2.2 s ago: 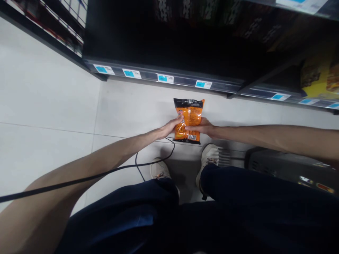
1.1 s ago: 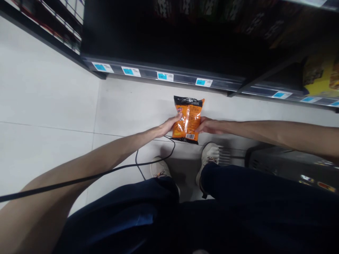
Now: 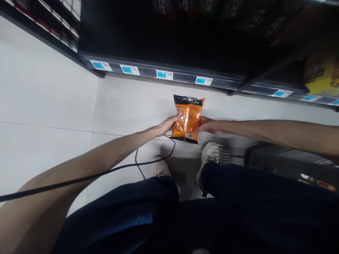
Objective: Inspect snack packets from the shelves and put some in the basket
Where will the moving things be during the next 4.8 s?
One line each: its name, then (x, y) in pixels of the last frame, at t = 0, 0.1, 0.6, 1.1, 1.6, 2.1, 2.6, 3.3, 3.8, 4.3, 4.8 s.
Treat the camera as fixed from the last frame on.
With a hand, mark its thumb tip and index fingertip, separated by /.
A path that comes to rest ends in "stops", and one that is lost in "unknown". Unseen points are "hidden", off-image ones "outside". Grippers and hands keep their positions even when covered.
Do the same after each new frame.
left hand: (183, 111)/(190, 119) (183, 111)/(190, 119) (183, 111)/(189, 118) (182, 111)/(189, 118) (182, 112)/(189, 118) (187, 126)/(189, 121) (188, 126)/(189, 121) (189, 129)/(190, 121) (190, 130)/(190, 118) (192, 132)/(192, 116) (188, 131)/(194, 117)
right hand: (194, 135)/(186, 124) (194, 135)/(186, 124) (190, 126)/(186, 122) (188, 120)/(185, 121) (187, 121)/(185, 121) (187, 120)/(184, 122) (187, 121)/(184, 122) (190, 126)/(186, 121) (188, 125)/(185, 121) (187, 128)/(186, 122) (186, 128)/(184, 123)

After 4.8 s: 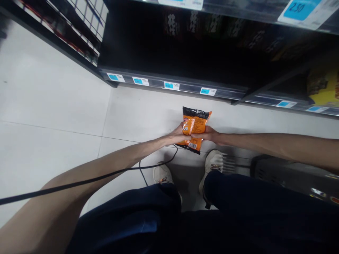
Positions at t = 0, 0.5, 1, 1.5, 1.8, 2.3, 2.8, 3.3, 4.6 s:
orange snack bag with black edges: (194, 129) (193, 130) (193, 129) (194, 129) (191, 131) (195, 121) (185, 120) (191, 124) (192, 130)
right hand: (191, 136)/(189, 131) (190, 134)/(189, 130) (190, 130)/(191, 129) (191, 130)/(192, 129) (192, 134)/(190, 130) (194, 120)/(194, 119) (191, 122)/(195, 121) (194, 123)/(200, 122) (191, 133)/(190, 125)

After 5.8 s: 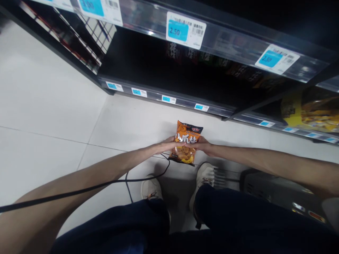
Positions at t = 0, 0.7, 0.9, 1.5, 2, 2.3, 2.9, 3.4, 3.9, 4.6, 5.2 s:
orange snack bag with black edges: (186, 143) (186, 144) (186, 143) (186, 143) (186, 143) (186, 143) (185, 144) (192, 131) (210, 83) outside outside
left hand: (187, 144)/(187, 140) (187, 144)/(187, 141) (187, 145)/(187, 141) (187, 144)/(187, 141) (188, 144)/(188, 141) (188, 145)/(188, 141) (189, 143)/(189, 142) (192, 131)/(193, 130) (197, 143)/(198, 134) (187, 149)/(188, 142) (186, 152)/(188, 148)
right hand: (185, 146)/(184, 139) (185, 146)/(184, 140) (184, 146)/(184, 140) (185, 146)/(184, 140) (184, 146)/(184, 139) (184, 146)/(184, 139) (185, 145)/(184, 137) (188, 135)/(190, 125) (210, 102)/(213, 79) unknown

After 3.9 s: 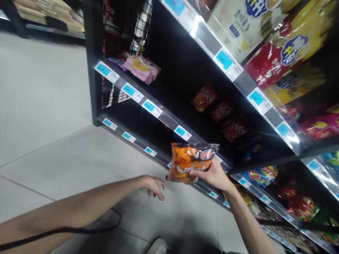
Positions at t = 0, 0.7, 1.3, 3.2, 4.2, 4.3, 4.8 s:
orange snack bag with black edges: (191, 162) (210, 112) (206, 102) (205, 98) stops
left hand: (164, 202)/(165, 192) (149, 208)/(152, 200) (146, 214)/(149, 208) stops
right hand: (190, 172)/(192, 160) (205, 120)/(218, 115) (206, 109)/(213, 105) (201, 106)/(207, 103) (201, 109)/(212, 102) (203, 108)/(218, 100) (194, 108)/(204, 99)

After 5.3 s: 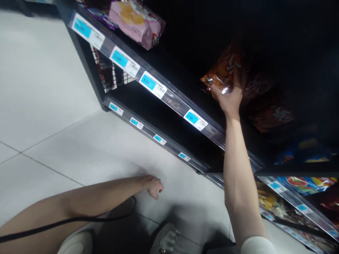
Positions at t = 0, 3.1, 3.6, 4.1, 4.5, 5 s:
orange snack bag with black edges: (225, 69) hidden (223, 86) (223, 86) (223, 86) hidden
yellow peanut packet: hidden hidden hidden (199, 198) (167, 187) (160, 205)
left hand: (156, 200)/(160, 194) (140, 200)/(141, 200) unknown

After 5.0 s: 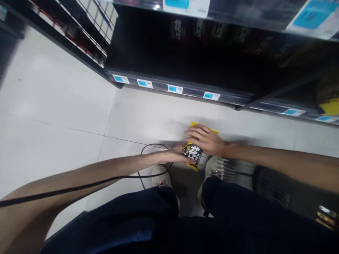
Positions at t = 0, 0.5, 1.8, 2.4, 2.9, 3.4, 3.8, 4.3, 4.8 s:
yellow peanut packet: (196, 145) (194, 136) (204, 132) (206, 130) (203, 129) (199, 131) (199, 132) (197, 132) (198, 141)
left hand: (196, 163)/(194, 152) (200, 158)/(199, 147) (202, 157)/(203, 154) (202, 156)/(203, 153) (199, 152)/(193, 137) (202, 151)/(192, 127) (200, 151)/(191, 131) (199, 151)/(191, 135) (194, 158)/(200, 154)
right hand: (196, 146)/(185, 141) (199, 125)/(193, 125) (205, 115)/(206, 114) (210, 108)/(209, 111) (209, 110)/(211, 115) (205, 113)/(206, 117) (205, 114)/(206, 117) (204, 114)/(204, 116) (207, 108)/(201, 115)

